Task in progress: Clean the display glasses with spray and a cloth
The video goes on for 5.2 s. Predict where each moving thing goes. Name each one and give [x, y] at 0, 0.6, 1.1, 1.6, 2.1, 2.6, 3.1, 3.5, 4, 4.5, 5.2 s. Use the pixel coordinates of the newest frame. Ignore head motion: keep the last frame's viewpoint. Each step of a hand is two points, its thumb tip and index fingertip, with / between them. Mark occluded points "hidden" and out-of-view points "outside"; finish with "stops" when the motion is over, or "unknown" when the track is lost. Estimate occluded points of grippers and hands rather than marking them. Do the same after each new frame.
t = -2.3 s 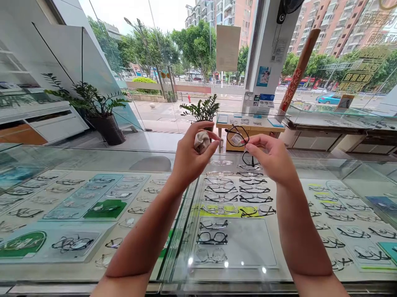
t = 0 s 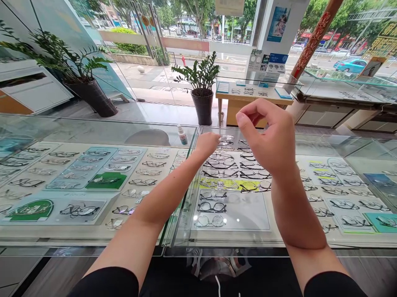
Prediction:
black-framed glasses: [224, 139] hidden hidden hidden [219, 148] stops
clear-framed glasses: [222, 146] [224, 136] [226, 125] [233, 149] [225, 165] [223, 167] [221, 167] [204, 151] [214, 161] [221, 165] [227, 170]
beige cleaning cloth: hidden hidden hidden [207, 164] [206, 166] [207, 169] [206, 168] [191, 161] [198, 170] [209, 172] [209, 175]
right hand: [243, 116]/[238, 124] [244, 114]/[241, 123] [241, 118]/[247, 133] [230, 156]/[240, 163] [230, 166]/[231, 169] [226, 169]/[227, 172] [231, 166]/[233, 172] [237, 157]/[238, 165] [220, 182]/[215, 162] [243, 165]/[248, 142] [224, 173]/[221, 169]

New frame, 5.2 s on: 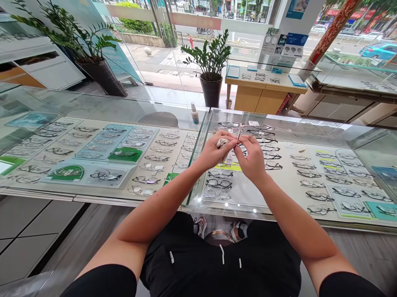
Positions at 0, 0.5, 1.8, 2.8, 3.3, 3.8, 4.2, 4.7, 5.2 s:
small spray bottle: [195, 114] [195, 114] hidden [217, 138] [217, 138] [216, 138] [218, 138] [215, 140] [214, 142]
beige cleaning cloth: [221, 144] [201, 132] [178, 130] stops
left hand: [237, 142]/[236, 145] [193, 112]/[200, 129] unknown
right hand: [234, 145]/[232, 143] [240, 142]/[238, 144] [240, 140]/[237, 139] [237, 144]/[234, 143] [237, 144]/[233, 144] [236, 144]/[234, 145] [236, 144]/[233, 145] [234, 146]/[232, 153] [229, 150]/[225, 157]

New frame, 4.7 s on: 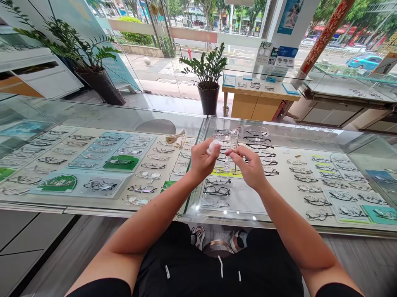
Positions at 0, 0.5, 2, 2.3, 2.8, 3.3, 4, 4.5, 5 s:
clear-framed glasses: [235, 149] [231, 154] [235, 151] [232, 153] [232, 153] [231, 153] [240, 146] stops
small spray bottle: [213, 148] [212, 150] [218, 144] [217, 149] [215, 149] [214, 147] [222, 153] [154, 121] [135, 133]
left hand: [219, 145]/[216, 156] [217, 147]/[222, 153] [224, 142]/[224, 143] [208, 129]/[220, 155] [212, 132]/[219, 153] [218, 135]/[217, 150] [230, 150]/[222, 162] [162, 121]/[161, 120] [144, 137]/[136, 133]
right hand: [232, 154]/[229, 161] [227, 159]/[223, 165] [234, 152]/[226, 158] [230, 156]/[223, 162] [230, 155]/[223, 162] [229, 156]/[223, 162] [240, 146]/[232, 150] stops

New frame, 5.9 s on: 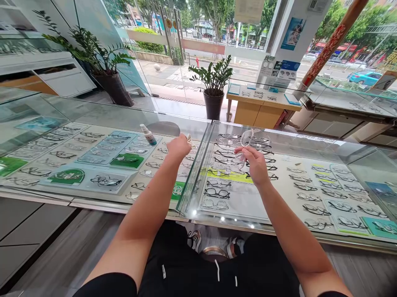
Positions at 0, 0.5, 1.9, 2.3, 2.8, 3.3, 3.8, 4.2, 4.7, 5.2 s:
clear-framed glasses: [243, 148] [243, 149] [238, 151] [240, 150] [239, 152] [235, 153] [234, 154] [232, 157] stops
beige cleaning cloth: [187, 139] [189, 141] [218, 151] [220, 151] [219, 151] [224, 149] [227, 152] [228, 155] stops
left hand: [190, 146]/[186, 140] [189, 134]/[183, 136] [223, 143]/[223, 143] [225, 146]/[221, 146] [218, 136]/[213, 139] [224, 139]/[220, 141] [227, 148]/[227, 144] [231, 144]/[228, 144] [231, 146]/[233, 149] [231, 147]/[233, 151]
right hand: [243, 149]/[236, 155] [243, 149]/[235, 153] [238, 154]/[232, 161] [240, 155]/[231, 157] [237, 157]/[228, 159] [232, 158]/[224, 163] [233, 158]/[231, 167] [228, 161]/[223, 166] [230, 161]/[224, 167] [227, 163]/[222, 166]

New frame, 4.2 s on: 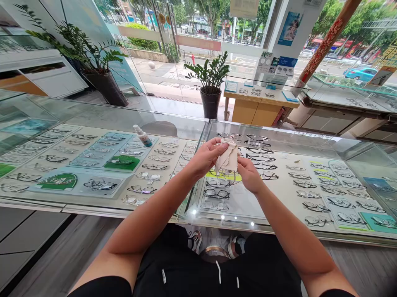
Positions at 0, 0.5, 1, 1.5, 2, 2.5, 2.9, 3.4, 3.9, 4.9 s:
left hand: [230, 144]/[226, 145] [230, 147]/[232, 150] [230, 148]/[232, 151] [225, 146]/[228, 150] [229, 145]/[228, 155] [233, 153]/[233, 149] [227, 142]/[228, 154] [227, 146]/[227, 153] [230, 147]/[228, 158] [226, 147]/[230, 151]

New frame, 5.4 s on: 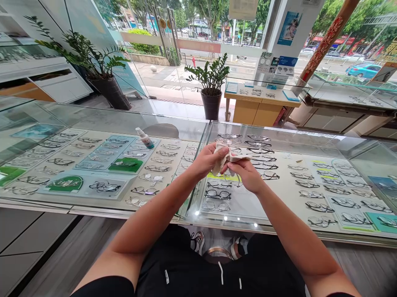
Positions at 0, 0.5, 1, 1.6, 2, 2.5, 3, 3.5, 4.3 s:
clear-framed glasses: [230, 163] [229, 161] [230, 161] [230, 161] [230, 161] [231, 161] [231, 161] [248, 145] [240, 146]
beige cleaning cloth: [225, 157] [226, 155] [227, 155] [226, 157] [225, 156] [228, 154] [227, 155] [230, 151] [234, 170]
left hand: [230, 148]/[230, 158] [229, 155]/[231, 154] [226, 147]/[232, 154] [227, 147]/[231, 158] [232, 154]/[234, 159] [229, 155]/[234, 151] [226, 143]/[232, 156] [222, 138]/[229, 142] [234, 154]/[235, 168]
right hand: [227, 163]/[222, 173] [232, 160]/[227, 171] [231, 161]/[227, 170] [230, 164]/[228, 172] [227, 165]/[226, 172] [234, 160]/[230, 169] [231, 160]/[227, 170] [252, 147]/[242, 154] [245, 150]/[233, 152]

